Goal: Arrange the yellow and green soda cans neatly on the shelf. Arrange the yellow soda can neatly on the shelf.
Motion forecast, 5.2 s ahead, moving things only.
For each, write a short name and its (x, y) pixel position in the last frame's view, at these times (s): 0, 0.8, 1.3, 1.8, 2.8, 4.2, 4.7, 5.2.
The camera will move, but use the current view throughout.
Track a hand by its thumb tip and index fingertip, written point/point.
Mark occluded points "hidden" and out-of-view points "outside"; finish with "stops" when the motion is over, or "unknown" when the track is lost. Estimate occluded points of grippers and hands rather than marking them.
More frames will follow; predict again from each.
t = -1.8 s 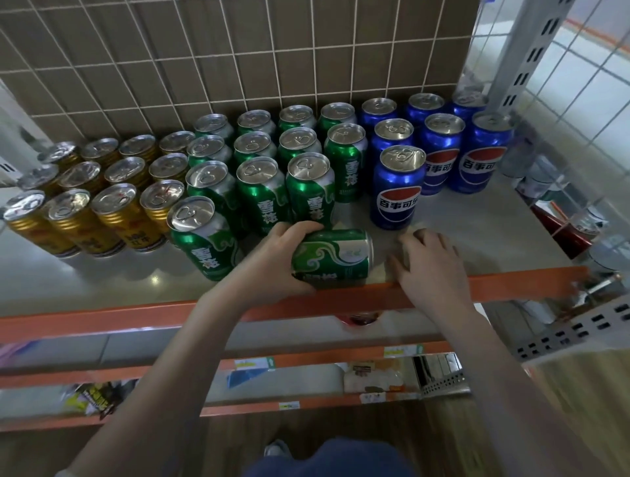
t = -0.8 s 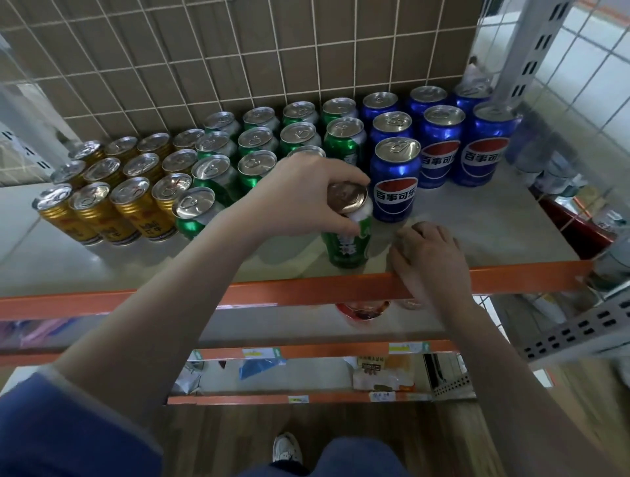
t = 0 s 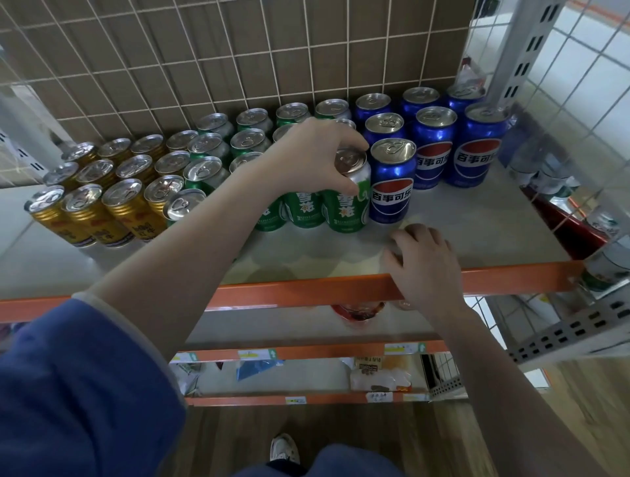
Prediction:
left hand: (359, 185)/(367, 141) (355, 198)/(366, 146) (352, 192)/(362, 140) (350, 190)/(366, 137) (347, 175)/(332, 132) outside outside outside
right hand: (392, 250)/(396, 241) (397, 182)/(384, 139) (396, 182)/(384, 138) (393, 184)/(384, 137) (392, 174)/(389, 130) outside/(15, 344) outside outside

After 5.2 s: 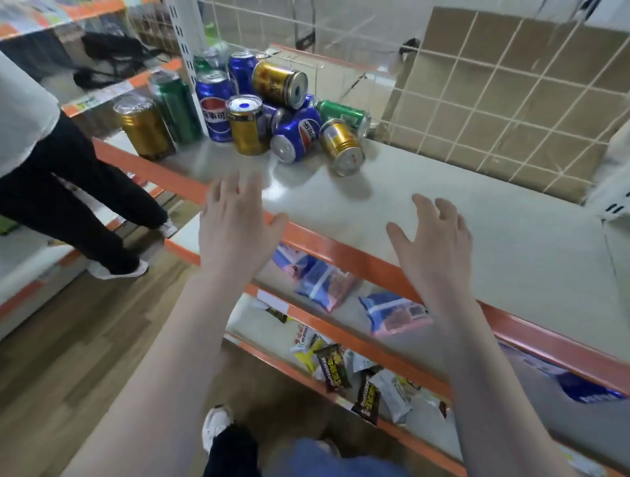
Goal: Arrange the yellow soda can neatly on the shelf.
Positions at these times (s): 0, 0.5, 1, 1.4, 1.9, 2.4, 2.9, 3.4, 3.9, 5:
gold drink can: (247, 125) (247, 125) (247, 125) (248, 132) (245, 142) (240, 154) (254, 153) (305, 189) outside outside
gold drink can: (342, 146) (342, 146) (342, 146) (338, 142) (340, 155) (344, 170) (366, 197) (418, 282) outside outside
left hand: (277, 209)/(253, 169) (209, 129)/(202, 83) (252, 128)/(266, 87) (248, 121)/(272, 103) (246, 148)/(267, 118) (246, 161)/(267, 131) (266, 160)/(287, 107) (316, 199)/(350, 145) outside outside
right hand: (395, 221)/(419, 192) (292, 173)/(321, 155) (328, 163)/(359, 137) (324, 156)/(355, 132) (323, 168)/(356, 148) (329, 175)/(363, 155) (354, 175)/(392, 153) (411, 251)/(464, 235) outside outside

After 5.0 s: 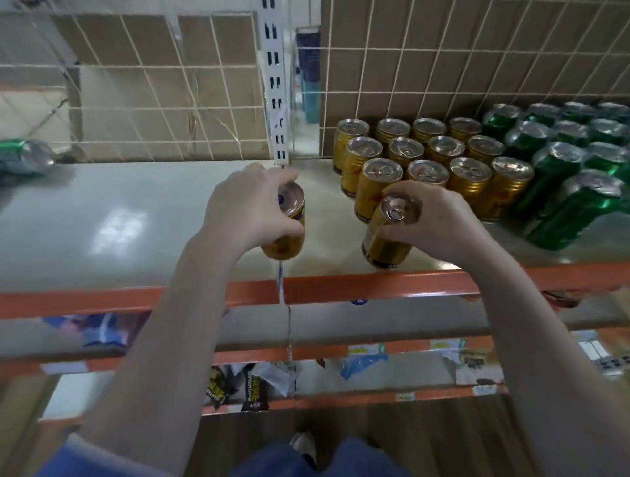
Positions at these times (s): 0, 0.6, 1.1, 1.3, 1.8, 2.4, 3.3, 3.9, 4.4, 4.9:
gold drink can: (285, 222) (285, 223) (287, 220) (287, 223) (291, 227) (296, 214) (479, 229) (448, 227) (461, 225) (478, 219)
gold drink can: (390, 232) (386, 232) (390, 232) (383, 227) (376, 220) (393, 220) stops
left hand: (300, 227)/(293, 186) (300, 226)/(292, 178) (300, 225)/(295, 183) (299, 228)/(294, 187) (303, 233)/(301, 191) (321, 222)/(315, 167) (515, 241)/(505, 166) (490, 250)/(448, 206) (498, 258)/(453, 217) (520, 226)/(499, 173)
right hand: (378, 227)/(382, 186) (364, 225)/(381, 199) (371, 221)/(390, 191) (371, 217)/(380, 190) (369, 213)/(369, 183) (424, 244)/(435, 223) (561, 281)/(564, 258) (517, 261)/(510, 262) stops

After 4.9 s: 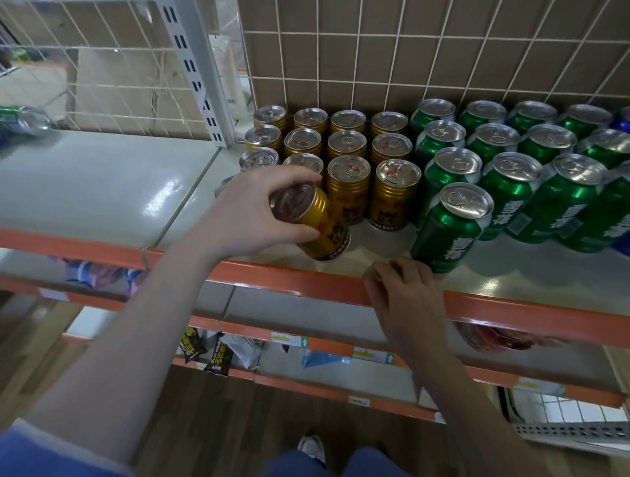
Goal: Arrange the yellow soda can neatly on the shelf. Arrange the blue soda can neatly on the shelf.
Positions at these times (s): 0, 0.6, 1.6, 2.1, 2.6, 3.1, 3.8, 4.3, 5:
gold drink can: (312, 221) (293, 222) (290, 223) (294, 216) stops
left hand: (323, 233)/(324, 174) (283, 230)/(318, 189) (288, 226)/(319, 197) (282, 233)/(299, 186) (188, 304)/(158, 270) outside outside outside outside
right hand: (373, 275)/(381, 274) (367, 270)/(373, 274) (353, 262)/(359, 262) (348, 268)/(361, 259) (259, 309)/(275, 279) (12, 269)/(27, 241) outside outside outside

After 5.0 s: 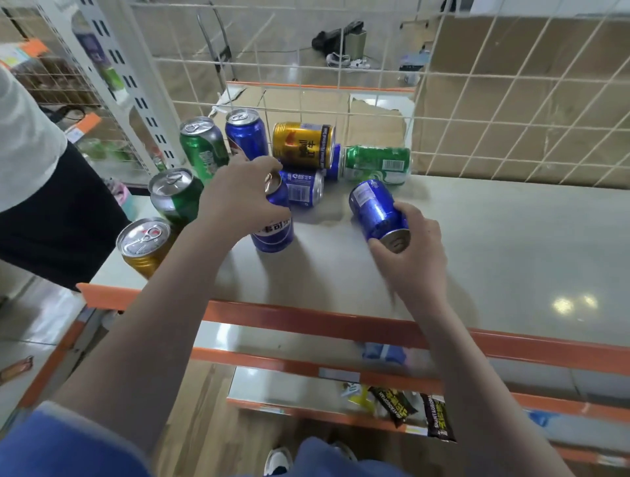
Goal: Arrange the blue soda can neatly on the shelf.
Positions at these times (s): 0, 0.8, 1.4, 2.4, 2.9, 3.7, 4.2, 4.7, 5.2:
blue Pepsi can: (272, 213) (390, 255) outside outside outside outside outside outside outside
blue Pepsi can: (379, 214) (598, 315) outside outside outside outside outside outside outside
left hand: (288, 210)/(280, 160) (423, 264)/(421, 200) outside outside outside outside outside outside outside
right hand: (374, 238)/(395, 199) outside outside outside outside outside outside outside outside

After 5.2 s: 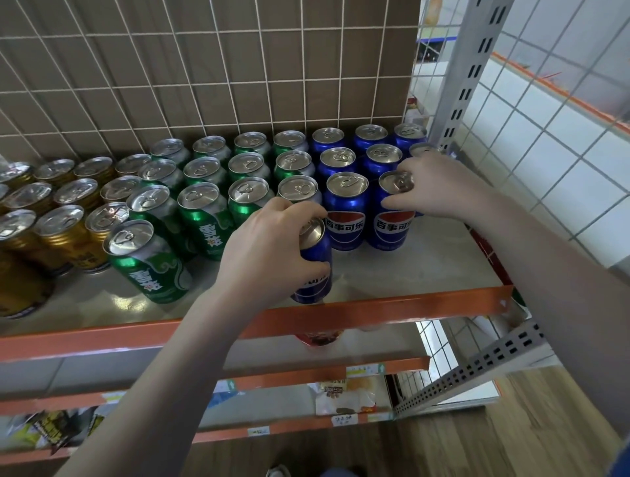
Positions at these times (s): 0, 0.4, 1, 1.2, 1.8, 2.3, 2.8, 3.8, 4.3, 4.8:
blue Pepsi can: (312, 262) (310, 261) (342, 253) (374, 247) (458, 196) (438, 204) stops
left hand: (329, 263)/(327, 207) (328, 263)/(324, 207) (361, 256)/(361, 202) (396, 252)/(397, 203) (489, 198)/(490, 153) (463, 213)/(459, 170) (462, 208)/(448, 176) (456, 208)/(470, 156) (409, 216)/(402, 164) (102, 352)/(76, 314)
right hand: (379, 200)/(407, 192) (375, 190)/(408, 189) (428, 257)/(443, 239) (445, 286)/(453, 274) (462, 284)/(475, 283) (461, 285)/(475, 275) (460, 284)/(476, 272) (460, 285)/(481, 268) (451, 285)/(470, 273) (251, 323)/(271, 287)

